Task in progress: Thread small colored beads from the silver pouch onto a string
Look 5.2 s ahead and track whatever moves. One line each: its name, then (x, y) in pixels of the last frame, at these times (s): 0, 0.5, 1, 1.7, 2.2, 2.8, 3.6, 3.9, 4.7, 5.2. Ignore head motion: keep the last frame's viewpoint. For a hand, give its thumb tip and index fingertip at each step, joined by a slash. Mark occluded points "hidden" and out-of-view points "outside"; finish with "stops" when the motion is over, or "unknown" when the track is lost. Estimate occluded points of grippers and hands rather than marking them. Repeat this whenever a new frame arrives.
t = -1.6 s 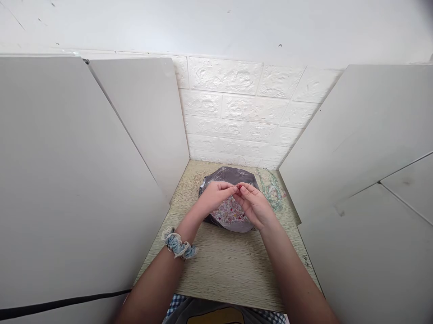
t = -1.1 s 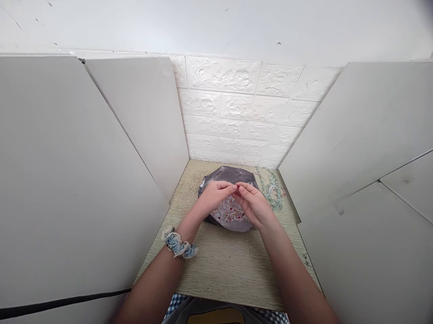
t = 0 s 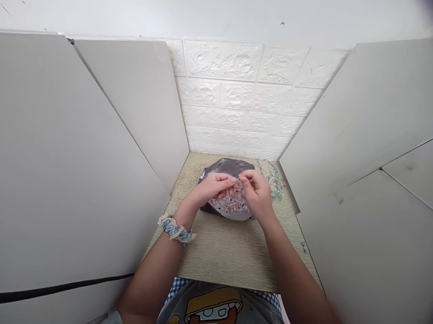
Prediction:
thin clear beading string: (237, 179) (229, 172) (227, 167) (227, 170) (228, 172) (233, 178) stops
left hand: (236, 179)/(236, 190) (227, 169)/(229, 176) (223, 165)/(226, 170) (226, 167)/(228, 172) (228, 169)/(226, 177) (233, 178)/(233, 185) (234, 180)/(233, 189) (234, 181)/(230, 189) stops
right hand: (243, 178)/(238, 181) (236, 199)/(232, 203) (228, 200)/(217, 200) (213, 200)/(211, 204) (214, 198)/(208, 198) (241, 177)/(239, 176) (239, 178)/(237, 177) (239, 178)/(237, 177) (236, 180)/(234, 179) (234, 182)/(231, 181)

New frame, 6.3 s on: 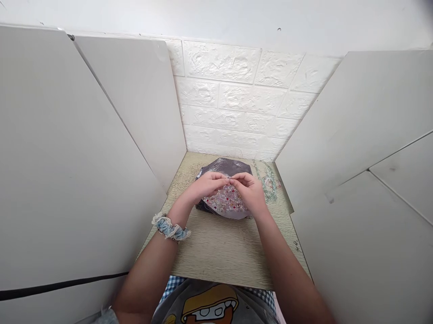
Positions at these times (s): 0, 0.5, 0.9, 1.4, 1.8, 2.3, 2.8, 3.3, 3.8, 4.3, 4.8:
thin clear beading string: (229, 180) (223, 172) (222, 170) (222, 172) (228, 175) (229, 176) (230, 177) stops
left hand: (231, 181)/(226, 188) (222, 171)/(223, 175) (221, 170)/(221, 175) (222, 173)/(222, 177) (228, 176)/(230, 178) (231, 178)/(232, 182) (231, 178)/(232, 182) (230, 178)/(231, 183) (233, 178)/(231, 186) (231, 178)/(228, 187) (235, 179)/(232, 187)
right hand: (231, 181)/(231, 181) (214, 195)/(210, 195) (212, 194)/(209, 195) (220, 185)/(217, 189) (236, 176)/(235, 175) (234, 178)/(233, 175) (233, 178)/(232, 176) (232, 179)/(231, 176) (232, 179)/(230, 180) (234, 180)/(229, 183) (236, 179)/(232, 183)

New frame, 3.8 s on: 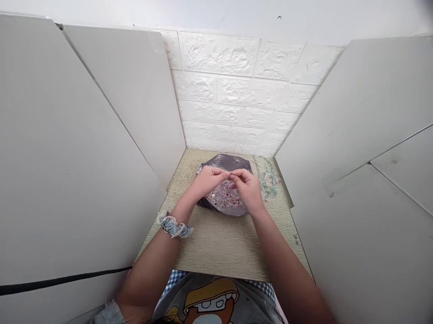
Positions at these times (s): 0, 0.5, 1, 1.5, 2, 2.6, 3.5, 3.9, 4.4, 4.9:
right hand: (232, 175)/(229, 176) (233, 175)/(228, 178) (235, 175)/(232, 179) (235, 175)/(231, 167) (230, 177)/(227, 178) stops

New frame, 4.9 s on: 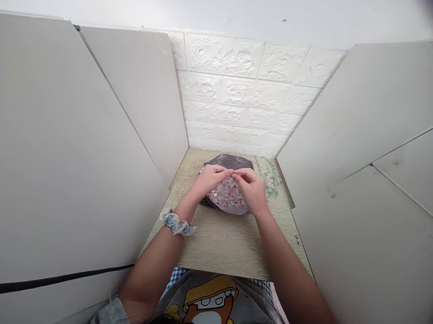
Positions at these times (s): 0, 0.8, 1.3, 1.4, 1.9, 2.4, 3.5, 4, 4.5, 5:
thin clear beading string: (232, 172) (233, 172) (222, 161) (221, 159) (222, 163) (231, 170) (222, 159) (213, 153) (214, 153) (219, 156)
left hand: (234, 171)/(232, 179) (235, 172)/(233, 180) (222, 159)/(221, 164) (220, 158)/(220, 164) (223, 164)/(222, 169) (234, 171)/(234, 175) (223, 160)/(224, 163) (213, 153)/(214, 155) (214, 153)/(215, 156) (219, 156)/(219, 159)
right hand: (234, 175)/(232, 175) (237, 175)/(233, 177) (216, 192)/(213, 192) (215, 192)/(213, 194) (219, 189)/(217, 192) (239, 170)/(237, 171) (226, 178)/(224, 180) (216, 190)/(212, 192) stops

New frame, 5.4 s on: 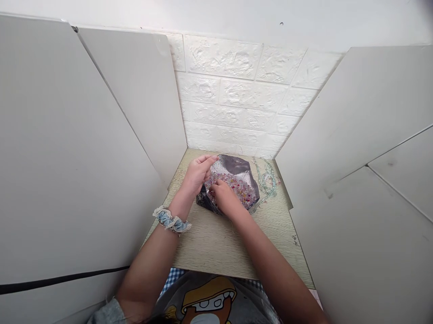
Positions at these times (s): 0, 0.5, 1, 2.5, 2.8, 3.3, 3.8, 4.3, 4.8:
thin clear beading string: (217, 158) (223, 165) (228, 169) stops
left hand: (218, 158)/(218, 161) (224, 165)/(223, 168) (229, 169)/(229, 173) (232, 170)/(233, 174) (233, 170)/(233, 174) (232, 170)/(230, 176) stops
right hand: (214, 192)/(212, 195) (213, 189)/(212, 192) (236, 170)/(233, 169) (235, 171)/(234, 169) (235, 170)/(234, 169) (233, 172)/(234, 169) stops

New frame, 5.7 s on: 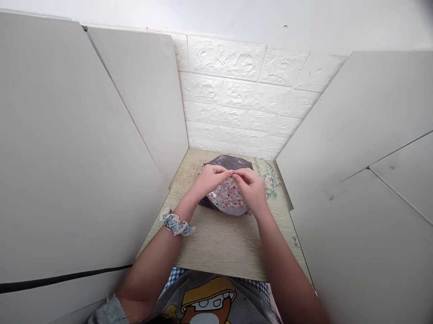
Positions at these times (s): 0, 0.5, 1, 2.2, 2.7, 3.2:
thin clear beading string: (232, 172) (234, 174) (234, 171) (227, 166) (226, 160) (209, 154)
left hand: (235, 172)/(233, 178) (236, 173)/(234, 181) (236, 170)/(235, 180) (221, 165)/(220, 172) (220, 158)/(222, 164) (203, 149)/(207, 153)
right hand: (234, 176)/(231, 175) (238, 176)/(232, 179) (237, 177)/(231, 178) (281, 166)/(276, 165) (252, 169)/(249, 166) (235, 197)/(229, 203)

